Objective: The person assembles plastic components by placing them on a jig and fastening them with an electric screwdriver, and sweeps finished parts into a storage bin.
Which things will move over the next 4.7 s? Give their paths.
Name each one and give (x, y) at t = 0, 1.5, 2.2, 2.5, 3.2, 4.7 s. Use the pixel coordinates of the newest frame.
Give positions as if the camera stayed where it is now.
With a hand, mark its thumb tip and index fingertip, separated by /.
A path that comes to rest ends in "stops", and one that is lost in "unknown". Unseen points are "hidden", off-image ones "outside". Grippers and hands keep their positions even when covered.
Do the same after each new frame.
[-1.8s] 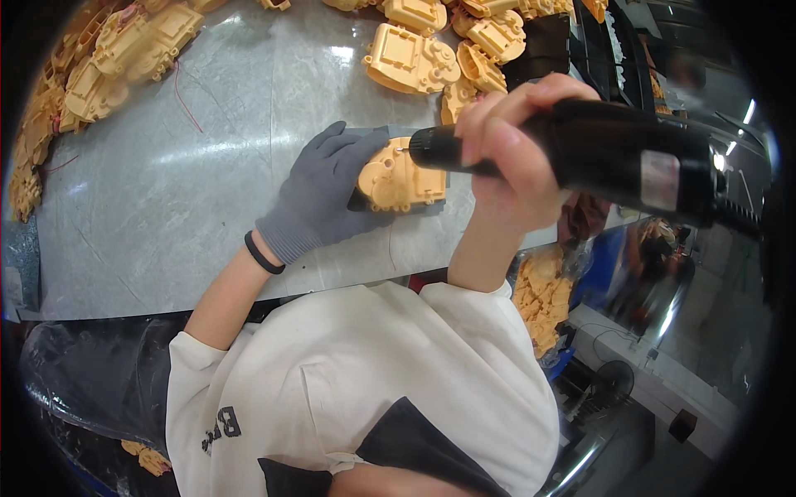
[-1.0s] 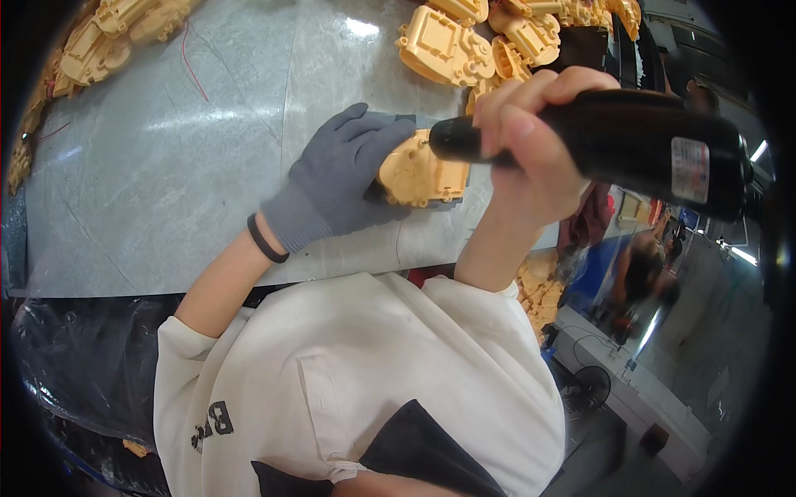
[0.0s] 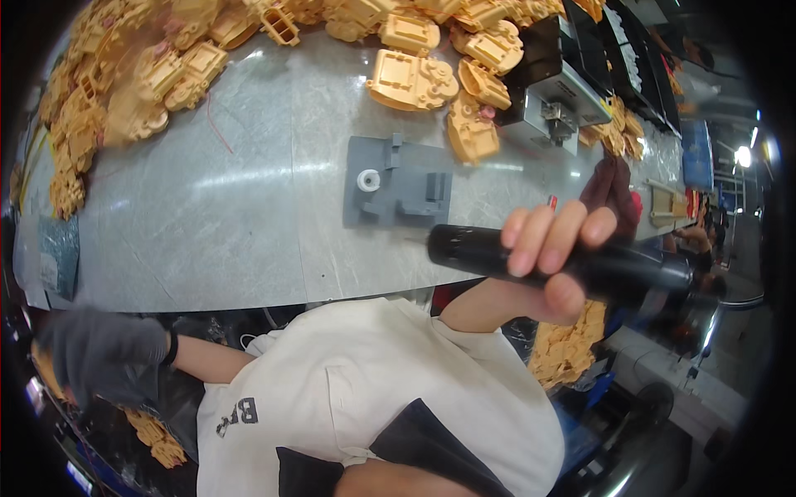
black electric screwdriver: (578, 263) (608, 364) (583, 301) (565, 263) (404, 198) hidden
left hand: (70, 320)/(59, 338) (426, 229)/(437, 171) (449, 222)/(459, 149) (427, 209)/(434, 150) (418, 211)/(411, 151) (434, 216)/(424, 155)
right hand: (565, 295)/(606, 233) (620, 432)/(616, 403) (589, 351)/(615, 296) (587, 303)/(609, 236) (492, 137)/(461, 93) (519, 127)/(541, 105)

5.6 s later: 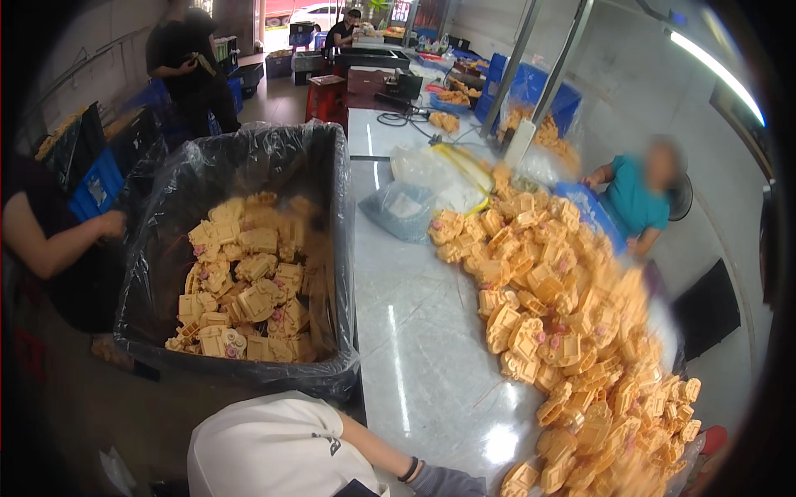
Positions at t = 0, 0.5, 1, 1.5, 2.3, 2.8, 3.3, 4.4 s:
right hand: outside outside outside (527, 492)/(545, 496) outside outside unknown

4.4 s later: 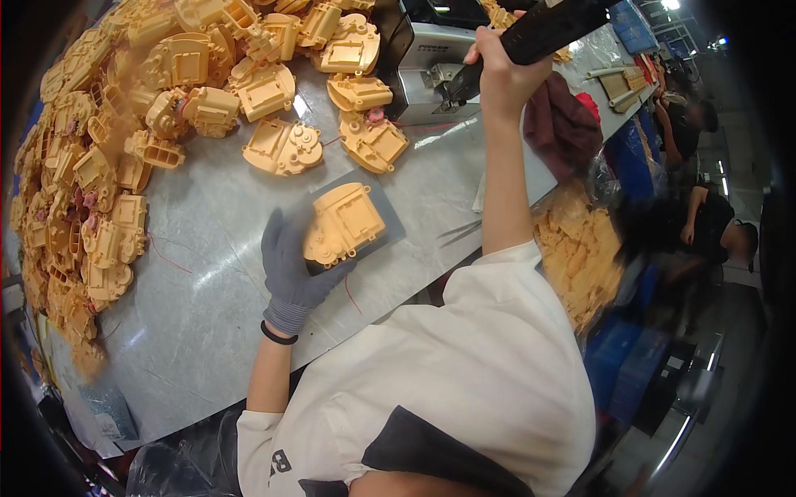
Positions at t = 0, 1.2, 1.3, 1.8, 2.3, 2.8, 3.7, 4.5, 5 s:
black electric screwdriver: (535, 40) (494, 196) (487, 187) (467, 194) (483, 217) (538, 46) (435, 221) (422, 213) (427, 220)
left hand: (344, 258)/(311, 210) (348, 258)/(315, 205) (348, 259)/(315, 206) (350, 259)/(317, 207) (349, 257)/(320, 208) (348, 260)/(317, 212) (346, 268)/(315, 233) (346, 256)/(317, 250) (348, 255)/(319, 245)
right hand: (483, 30)/(509, 22) (395, 211)/(430, 140) (388, 204)/(418, 141) (375, 210)/(398, 157) (387, 221)/(422, 163) (490, 33)/(522, 17) (377, 228)/(409, 144) (360, 223)/(379, 142) (362, 230)/(400, 150)

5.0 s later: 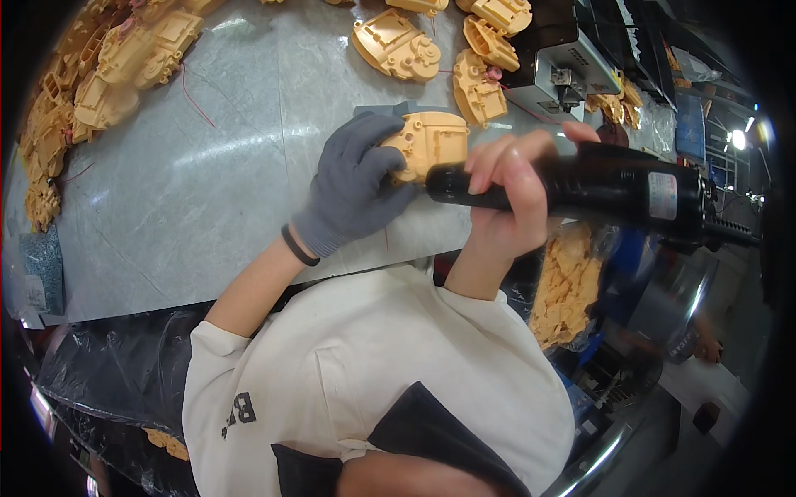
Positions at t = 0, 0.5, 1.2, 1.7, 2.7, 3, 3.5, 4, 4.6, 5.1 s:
black electric screwdriver: (578, 186) (577, 186) (563, 209) (560, 203) (619, 161) (596, 103) (572, 72) (558, 77) (625, 223) (616, 231)
yellow plastic gearbox housing: (424, 145) (424, 145) (425, 145) (432, 143) (420, 147) (421, 153) (423, 156) (427, 152) (117, 470) hidden
yellow plastic gearbox housing: (397, 46) (397, 46) (397, 46) (397, 46) (397, 46) (397, 46) (397, 46) (397, 46) (397, 46) (418, 22)
left hand: (409, 183)/(397, 157) (409, 181)/(396, 157) (407, 188)/(402, 150) (409, 189)/(412, 143) (408, 181)/(402, 111) (412, 185)/(404, 112) (410, 188)/(403, 116) (420, 179)/(413, 112) (77, 407)/(71, 432) (435, 70)/(437, 41)
right hand: (519, 162)/(574, 118) (514, 161)/(572, 120) (464, 172)/(540, 126) (442, 170)/(520, 122) (525, 121)/(599, 76) (487, 74)/(555, 29) (453, 64)/(511, 20) (443, 76)/(509, 23) (643, 210)/(657, 190) (617, 211)/(633, 191)

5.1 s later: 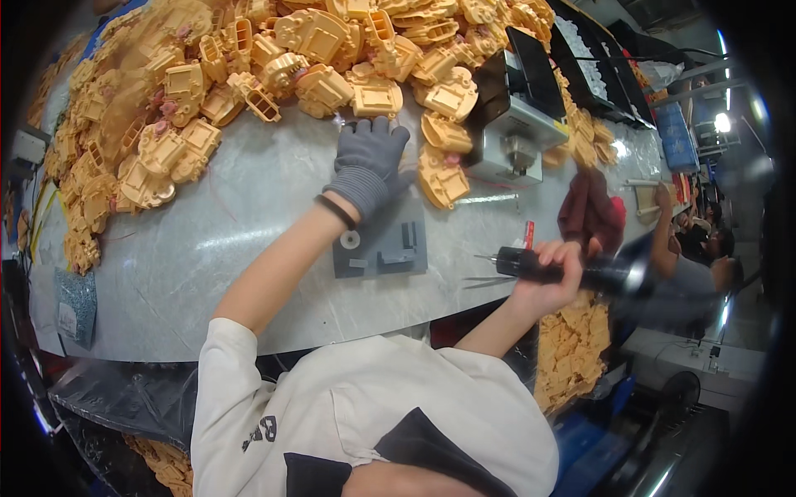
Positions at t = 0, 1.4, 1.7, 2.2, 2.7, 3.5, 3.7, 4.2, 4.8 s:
black electric screwdriver: (578, 271) (559, 270) (557, 268) (559, 268) (607, 178) (588, 150) (569, 160) (593, 164) (537, 261)
yellow plastic gearbox housing: (383, 129) (396, 239) (385, 240) (375, 234) (382, 240) (395, 229) stops
left hand: (402, 169)/(400, 143) (366, 270)/(387, 236) (382, 292)/(390, 242) (328, 245)/(264, 156) (381, 271)/(364, 216) (387, 264)/(376, 207) stops
right hand: (573, 253)/(589, 229) (542, 256)/(566, 238) (536, 253)/(558, 234) (552, 248)/(554, 241) (590, 151)/(620, 147) (562, 129)/(585, 125) (538, 150)/(557, 143) (571, 139)/(593, 139) (482, 245)/(540, 196)

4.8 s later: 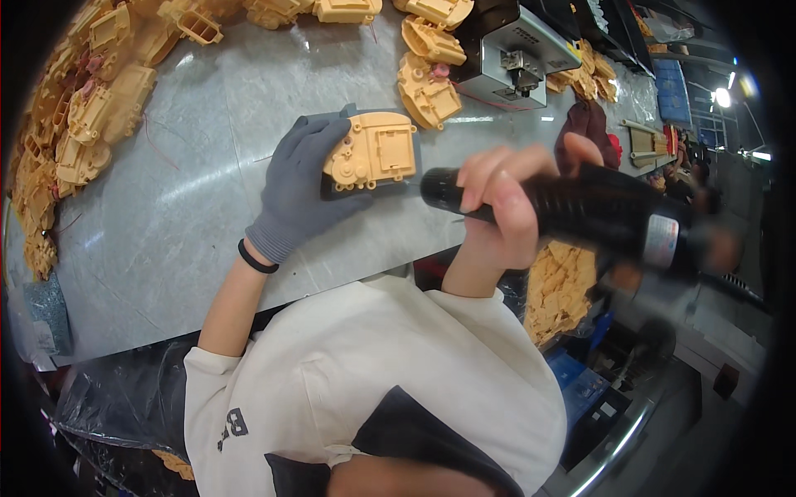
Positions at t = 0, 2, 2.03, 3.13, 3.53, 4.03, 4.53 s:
black electric screwdriver: (572, 211) (615, 152) (618, 154) (511, 189) (510, 185) (513, 187) (504, 175)
right hand: (503, 182)/(577, 127) (583, 112)/(618, 106) (587, 114)/(621, 111) (472, 177)/(523, 114) (464, 172)/(518, 115) (477, 172)/(526, 112) (467, 163)/(512, 105)

